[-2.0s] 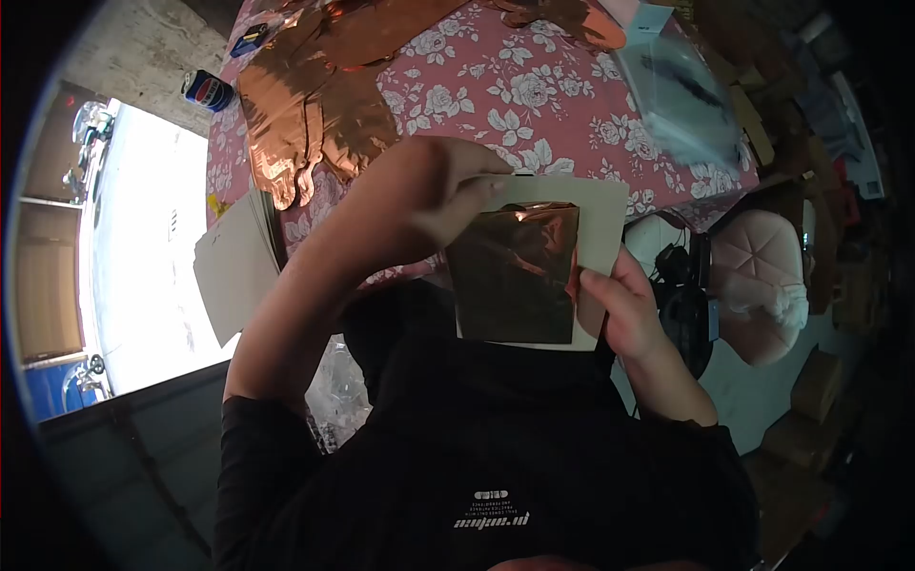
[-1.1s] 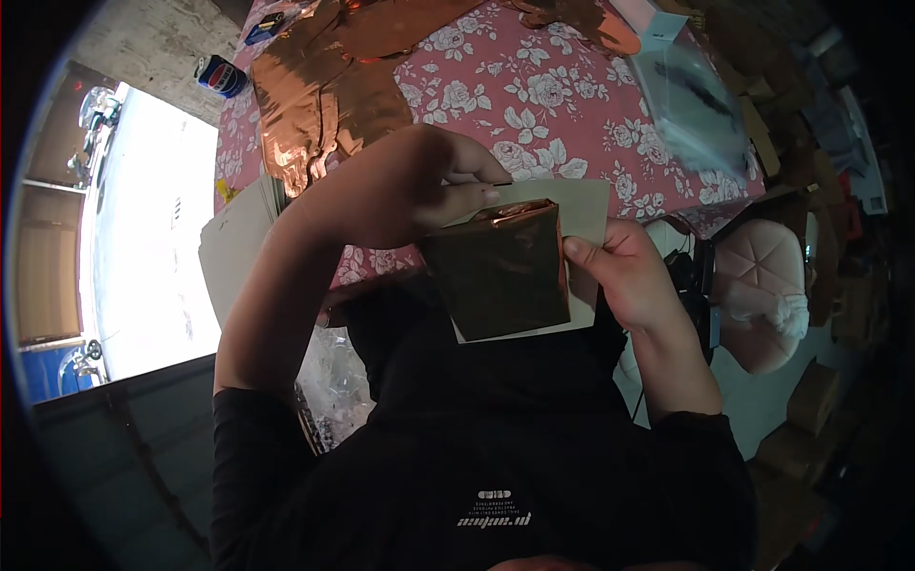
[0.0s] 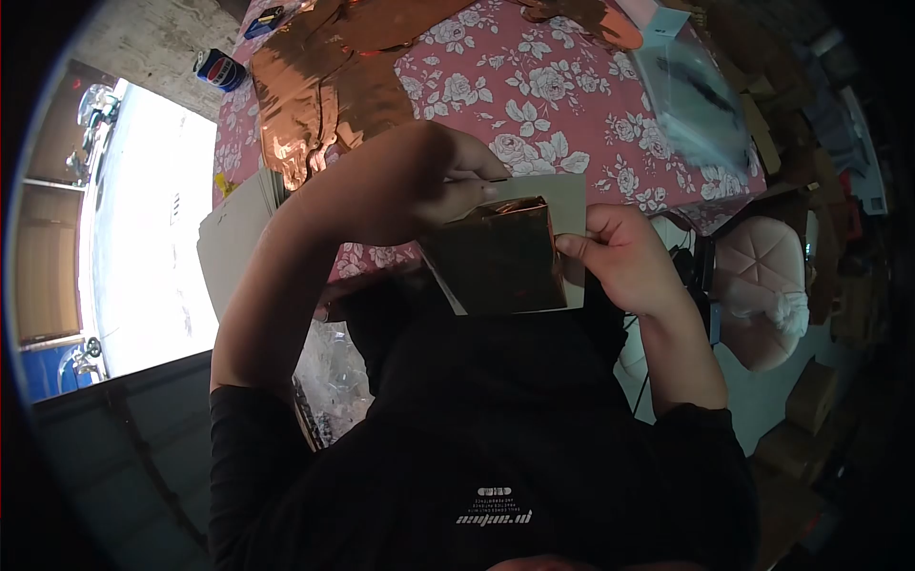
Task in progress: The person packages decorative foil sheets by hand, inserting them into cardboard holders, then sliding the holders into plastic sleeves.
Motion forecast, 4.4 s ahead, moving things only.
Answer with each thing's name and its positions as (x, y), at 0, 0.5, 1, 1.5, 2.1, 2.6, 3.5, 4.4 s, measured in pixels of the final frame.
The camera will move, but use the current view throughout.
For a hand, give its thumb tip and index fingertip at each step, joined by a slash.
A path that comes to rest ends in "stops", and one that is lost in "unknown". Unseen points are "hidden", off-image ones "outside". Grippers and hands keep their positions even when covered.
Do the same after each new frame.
folded gold foil with cardboard holder in clear sleeve: (503, 248) (509, 255) (508, 256) (512, 248) (503, 260) (508, 259) (520, 235) (528, 247)
left hand: (480, 189)/(494, 184) (492, 208)/(509, 204) (493, 207)/(506, 201) (491, 202)/(500, 200) (502, 213)/(509, 205) (510, 209)/(526, 209) (448, 251)/(449, 235) (454, 238)/(456, 252)
right hand: (554, 239)/(547, 243) (554, 245)/(546, 241) (551, 242)/(550, 250) (559, 229)/(553, 241) (541, 241)/(553, 245) (549, 246)/(544, 245) (601, 243)/(596, 231) (578, 263)/(583, 257)

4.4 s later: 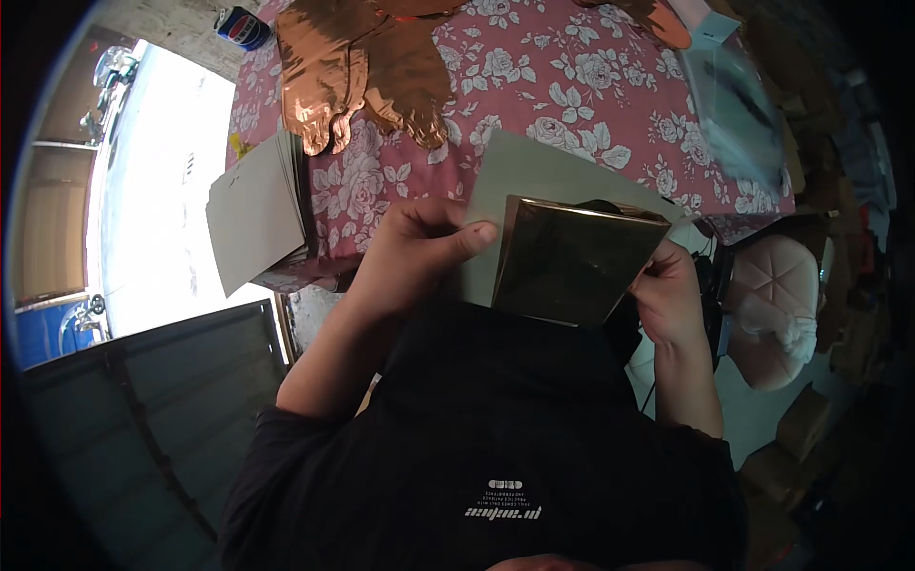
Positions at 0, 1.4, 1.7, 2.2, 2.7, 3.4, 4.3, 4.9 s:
folded gold foil with cardboard holder in clear sleeve: (563, 240) (554, 238) (547, 231) (529, 219) (532, 227) (540, 235) (543, 238) (557, 226)
left hand: (489, 223)/(489, 238) (473, 216)/(471, 212) (468, 196)/(481, 196) (439, 196)/(456, 184) (449, 207)/(460, 196) (465, 216)/(481, 208) (513, 245)/(512, 220) (517, 247)/(520, 225)
right hand: (611, 263)/(616, 256) (604, 263)/(612, 254) (641, 237)/(628, 212) (635, 270)/(637, 262) (583, 304)/(594, 293) (594, 261)/(613, 217) (586, 235)/(584, 222) (599, 233)/(598, 216)

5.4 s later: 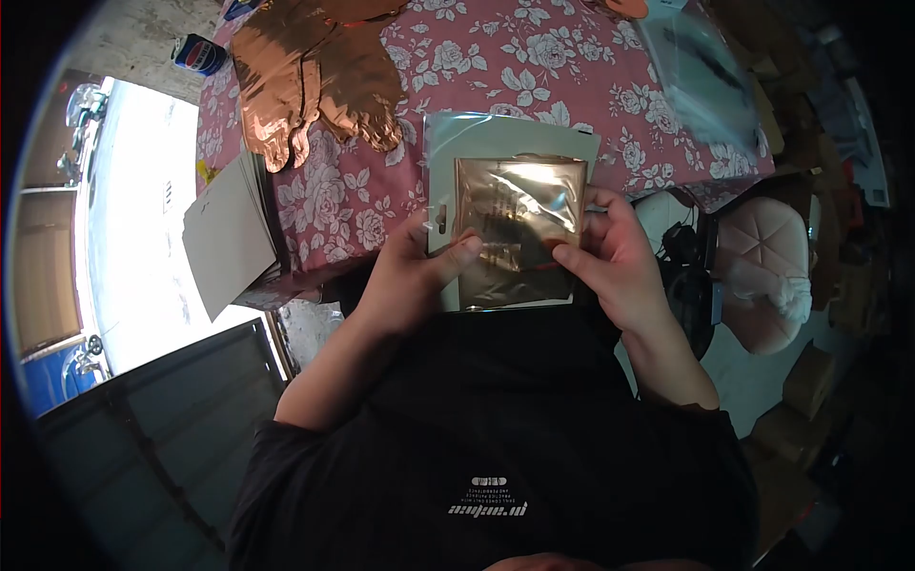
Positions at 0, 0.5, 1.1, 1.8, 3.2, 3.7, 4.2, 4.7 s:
folded gold foil with cardboard holder in clear sleeve: (510, 217) (511, 224) (503, 226) (514, 219) (518, 230) (529, 217) stops
left hand: (479, 244)/(479, 216) (480, 258)/(482, 234) (470, 258)/(476, 228) (482, 267)/(474, 212) (436, 207)/(445, 210) (432, 195)/(448, 202) (441, 220)/(452, 219) (443, 217)/(457, 221)
right hand: (557, 243)/(563, 204) (555, 258)/(560, 224) (567, 239)/(581, 222) (563, 267)/(575, 233) (598, 236)/(585, 233) (607, 234)/(597, 238) (610, 234)/(609, 245) (604, 229)/(601, 238)

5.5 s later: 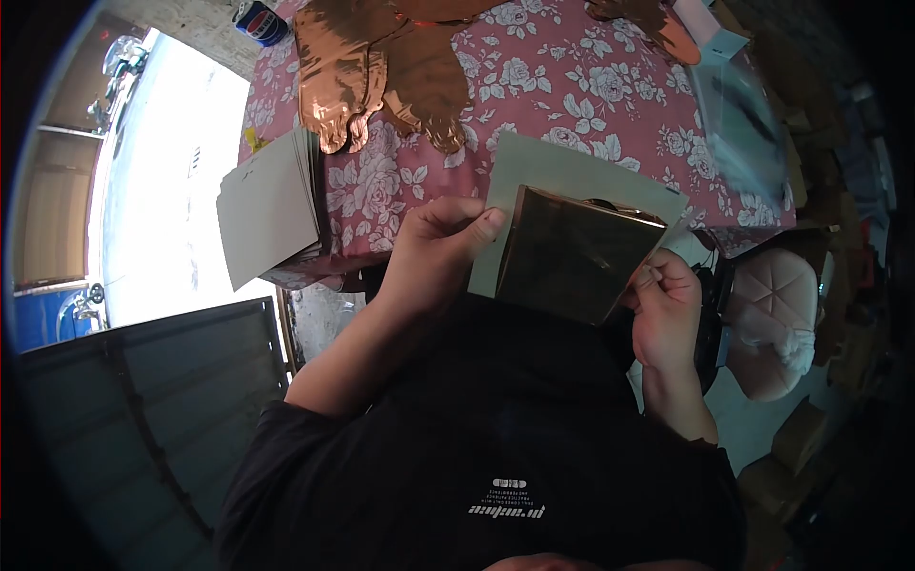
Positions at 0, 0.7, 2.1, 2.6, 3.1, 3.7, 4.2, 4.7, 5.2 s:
folded gold foil with cardboard holder in clear sleeve: (570, 238) (554, 247) (553, 238) (554, 224) (565, 167) (580, 138) (579, 128) (562, 128) (570, 131)
left hand: (494, 213)/(504, 220) (490, 203)/(507, 216) (497, 222)/(510, 204) (531, 224)/(528, 179) (545, 162)/(535, 120) (551, 118)/(523, 51) (631, 213)/(632, 128) (610, 192)/(613, 133) (605, 180)/(617, 141)
right hand: (640, 261)/(629, 265) (620, 268)/(614, 268) (623, 252)/(614, 240) (625, 241)/(636, 214) (634, 238)/(651, 191) (739, 139)/(746, 128) (718, 7)/(710, 6) (727, 1)/(735, 7) (673, 200)/(678, 188)

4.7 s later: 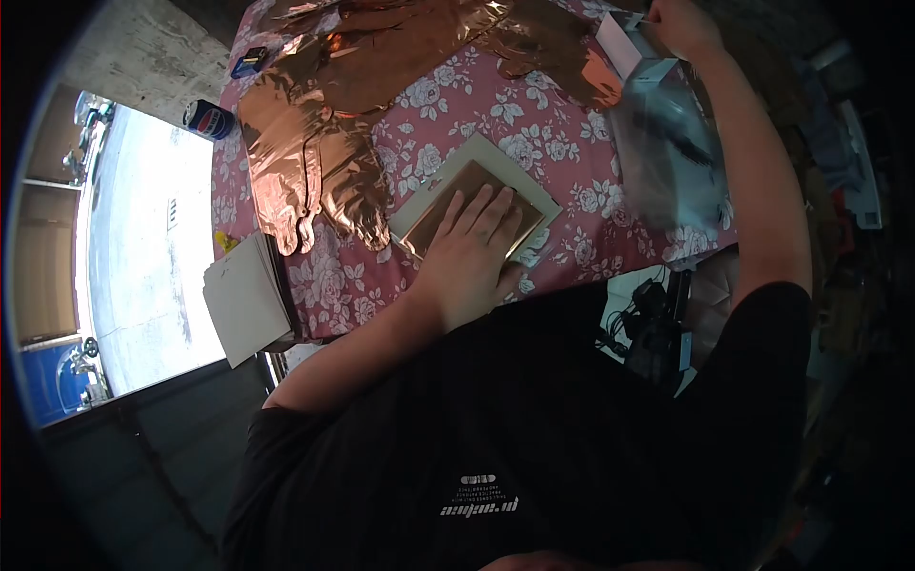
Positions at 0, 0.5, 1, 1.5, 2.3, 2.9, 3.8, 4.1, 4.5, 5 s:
folded gold foil with cardboard holder in clear sleeve: (469, 217) (476, 219) (474, 218) (472, 217) (475, 250) (488, 219) (483, 279) (495, 290) (492, 295) (482, 290)
thin white straw: hidden (565, 246) (547, 221) (548, 250) (548, 296) hidden hidden hidden hidden hidden
left hand: (517, 267)/(516, 212) (511, 258)/(520, 220) (514, 266)/(522, 227) (513, 270)/(518, 231) (527, 222)/(550, 198) (430, 166)/(437, 157) (488, 234)/(496, 215) (512, 225)/(527, 205) (504, 226)/(507, 219) (439, 156)/(438, 144)
right hand: (650, 23)/(659, 27) (581, 262)/(585, 250) (558, 236)/(564, 226) (561, 227)/(576, 206) (557, 297)/(569, 307) (556, 246)/(576, 189) (524, 224)/(517, 203) (526, 249)/(527, 216) (522, 256)/(513, 224) (526, 263)/(518, 235)

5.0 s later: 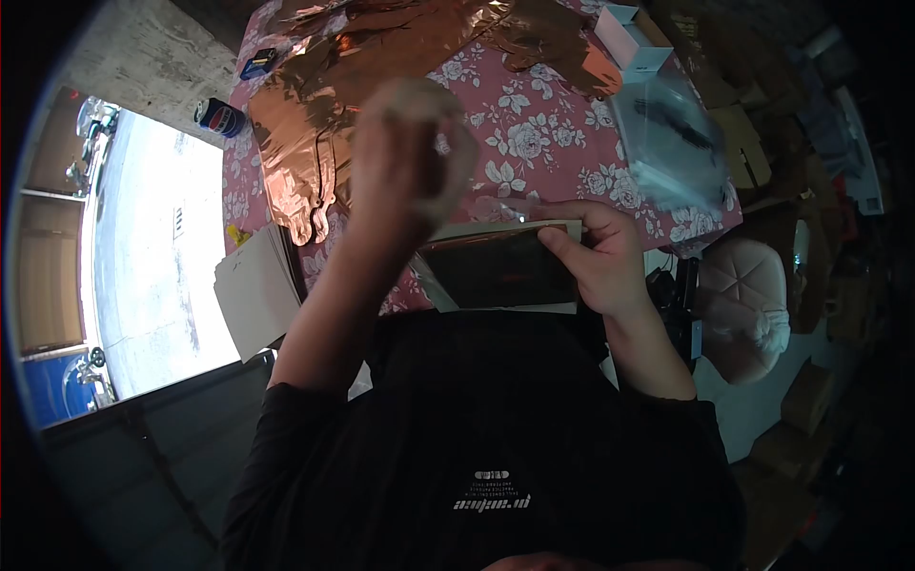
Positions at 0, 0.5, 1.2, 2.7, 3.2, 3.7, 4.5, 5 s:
folded gold foil with cardboard holder in clear sleeve: (500, 264) (508, 274) (500, 257) (475, 283) (481, 274) (477, 276) stops
left hand: (457, 131)/(457, 118) (521, 219)/(521, 199) (330, 128)/(325, 118) (383, 205)/(410, 193) (400, 208)/(418, 194) (400, 215)/(418, 199) (389, 231)/(405, 223) (386, 242)/(410, 242)
right hand: (542, 236)/(533, 209) (533, 243)/(527, 207) (559, 219)/(555, 198) (549, 195)/(514, 195) (547, 196)/(528, 187) (538, 209)/(534, 183) (544, 229)/(539, 219) (559, 228)/(547, 221)

